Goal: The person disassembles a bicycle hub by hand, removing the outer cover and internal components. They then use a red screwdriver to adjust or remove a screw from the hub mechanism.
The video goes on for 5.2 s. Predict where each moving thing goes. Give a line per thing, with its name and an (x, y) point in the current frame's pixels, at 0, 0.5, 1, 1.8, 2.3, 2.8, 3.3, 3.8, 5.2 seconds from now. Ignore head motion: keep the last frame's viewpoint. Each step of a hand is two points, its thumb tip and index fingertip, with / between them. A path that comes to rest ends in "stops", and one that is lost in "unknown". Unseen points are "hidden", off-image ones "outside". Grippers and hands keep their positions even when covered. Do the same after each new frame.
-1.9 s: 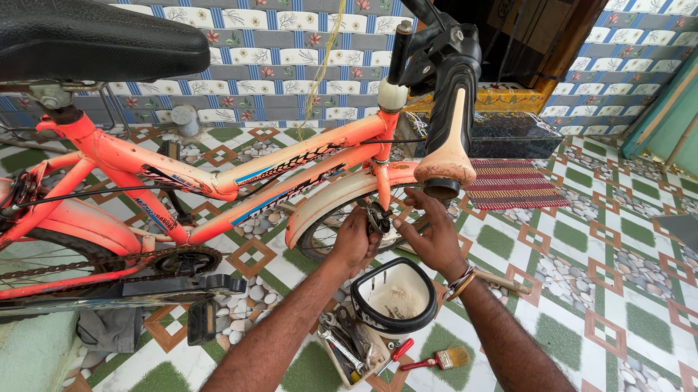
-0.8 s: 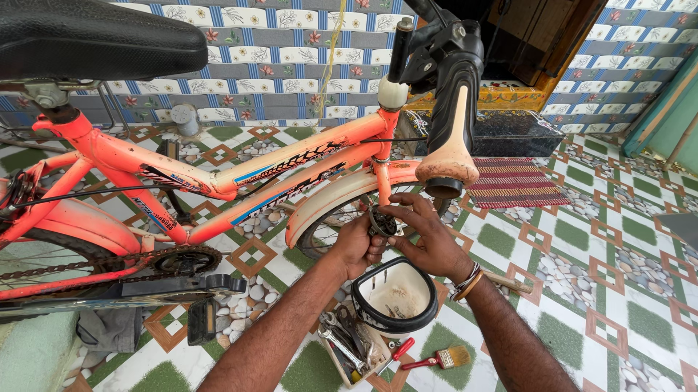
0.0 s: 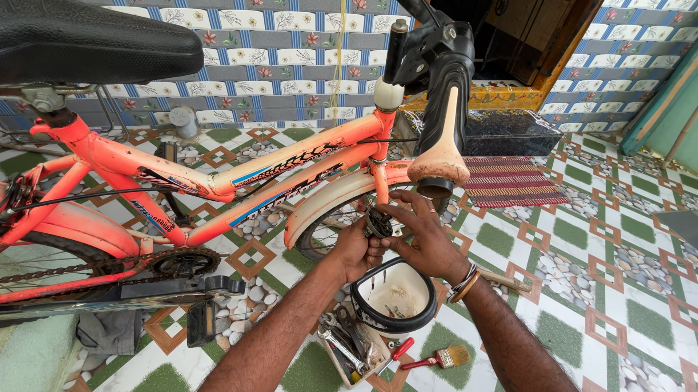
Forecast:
right hand: (382, 245)/(380, 206) (385, 243)/(388, 199) (384, 243)/(385, 225) (389, 229)/(392, 208) (393, 224)/(386, 209) (389, 234)/(383, 210) (395, 231)/(383, 213) (394, 234)/(387, 219) (394, 227)/(387, 219)

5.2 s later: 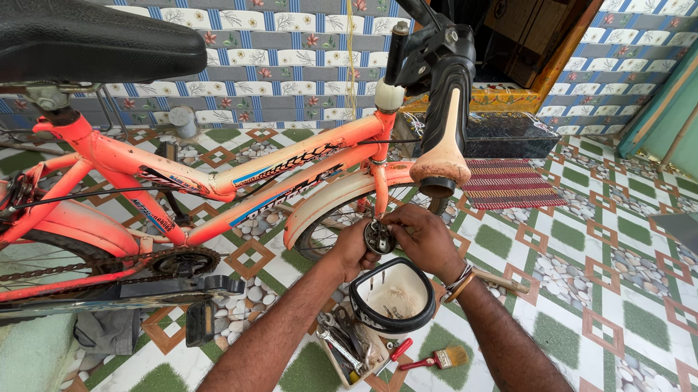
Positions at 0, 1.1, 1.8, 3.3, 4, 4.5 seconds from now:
left hand: (373, 220)/(376, 235) (359, 213)/(375, 223) (357, 212)/(370, 223) (364, 213)/(378, 221) (361, 208)/(369, 225) (360, 207)/(371, 226)
right hand: (394, 228)/(387, 220) (377, 237)/(374, 212) (377, 242)/(377, 217) (389, 236)/(387, 219) stops

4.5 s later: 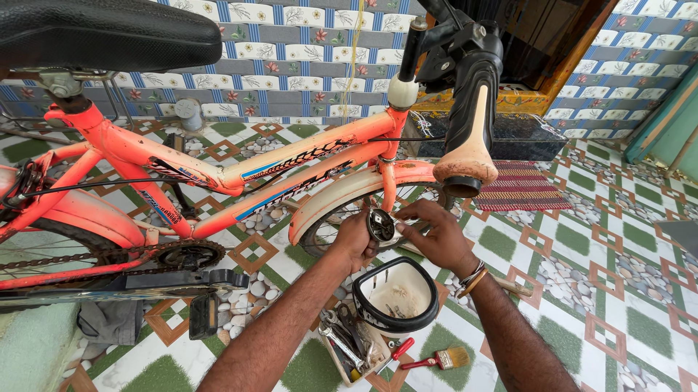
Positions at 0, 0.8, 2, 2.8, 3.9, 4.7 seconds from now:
small round black metal hub mechanism: (381, 225) (383, 229) (392, 237) (392, 234) (377, 216) (375, 216)
left hand: (367, 203)/(377, 222) (376, 212)/(382, 224) (388, 221)/(391, 233) (385, 217)/(388, 231) (367, 205)/(378, 213) (366, 209)/(374, 209)

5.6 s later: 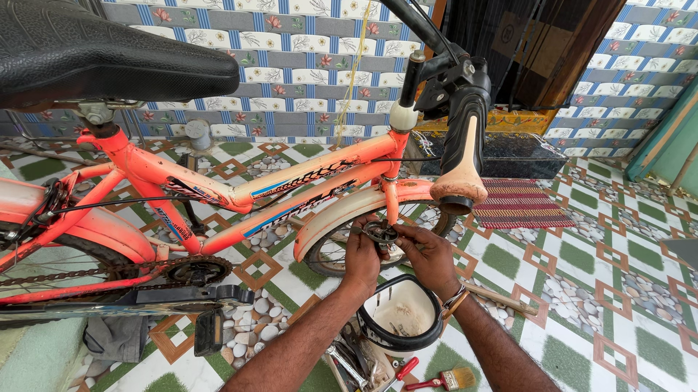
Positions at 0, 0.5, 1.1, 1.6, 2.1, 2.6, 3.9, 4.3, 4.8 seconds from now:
small round black metal hub mechanism: (380, 233) (380, 232) (382, 235) (383, 235) (383, 234) (384, 234) (387, 232) (387, 232) (394, 233)
left hand: (366, 226)/(378, 221) (365, 225)/(377, 221) (372, 225)/(383, 226) (373, 229)/(384, 224) (374, 228)/(383, 225) (373, 230)/(383, 225) (377, 234)/(383, 221) (371, 224)/(379, 219) (389, 233)/(391, 222)

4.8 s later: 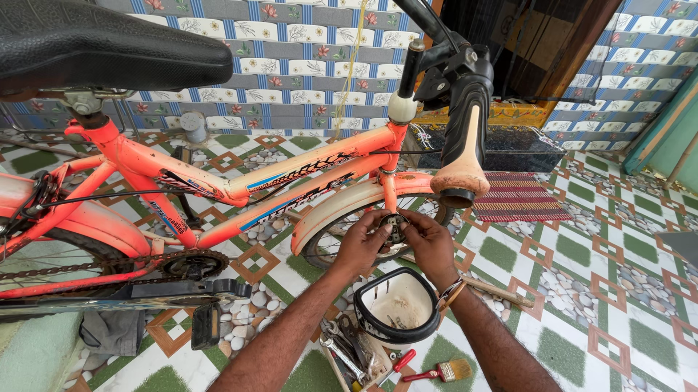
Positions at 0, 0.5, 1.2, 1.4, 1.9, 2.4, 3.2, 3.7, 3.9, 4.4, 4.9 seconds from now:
left hand: (387, 228)/(390, 216) (389, 228)/(391, 217) (392, 230)/(391, 218) (391, 230)/(391, 217) (391, 228)/(391, 219) (387, 230)/(392, 214) (388, 233)/(390, 216) (391, 234)/(391, 218) (391, 236)/(392, 219) (391, 235)/(396, 226) (393, 236)/(397, 230)
right hand: (404, 226)/(402, 214) (402, 228)/(400, 215) (405, 228)/(401, 216) (405, 228)/(401, 216) (405, 228)/(401, 215) (393, 236)/(401, 218) (397, 236)/(401, 216) (399, 234)/(401, 214) (402, 232)/(397, 217) (401, 229)/(397, 221) (400, 237)/(403, 220)

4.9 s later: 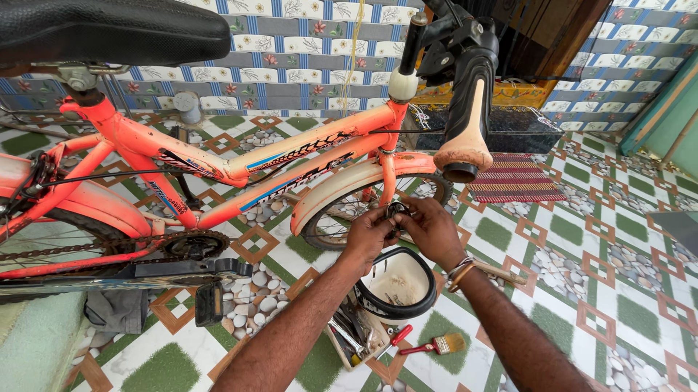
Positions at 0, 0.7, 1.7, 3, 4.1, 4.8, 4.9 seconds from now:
small round black metal hub mechanism: (396, 213) (396, 227) (397, 238) stops
left hand: (395, 219)/(399, 213) (393, 231)/(395, 222) (393, 238)/(399, 236) (395, 240)/(401, 236) (399, 242)/(400, 231) stops
right hand: (402, 220)/(406, 203) (404, 231)/(409, 212) (404, 238)/(400, 228) (408, 244)/(405, 224) (403, 243)/(407, 242) (408, 241)/(413, 237) (408, 239)/(412, 234)

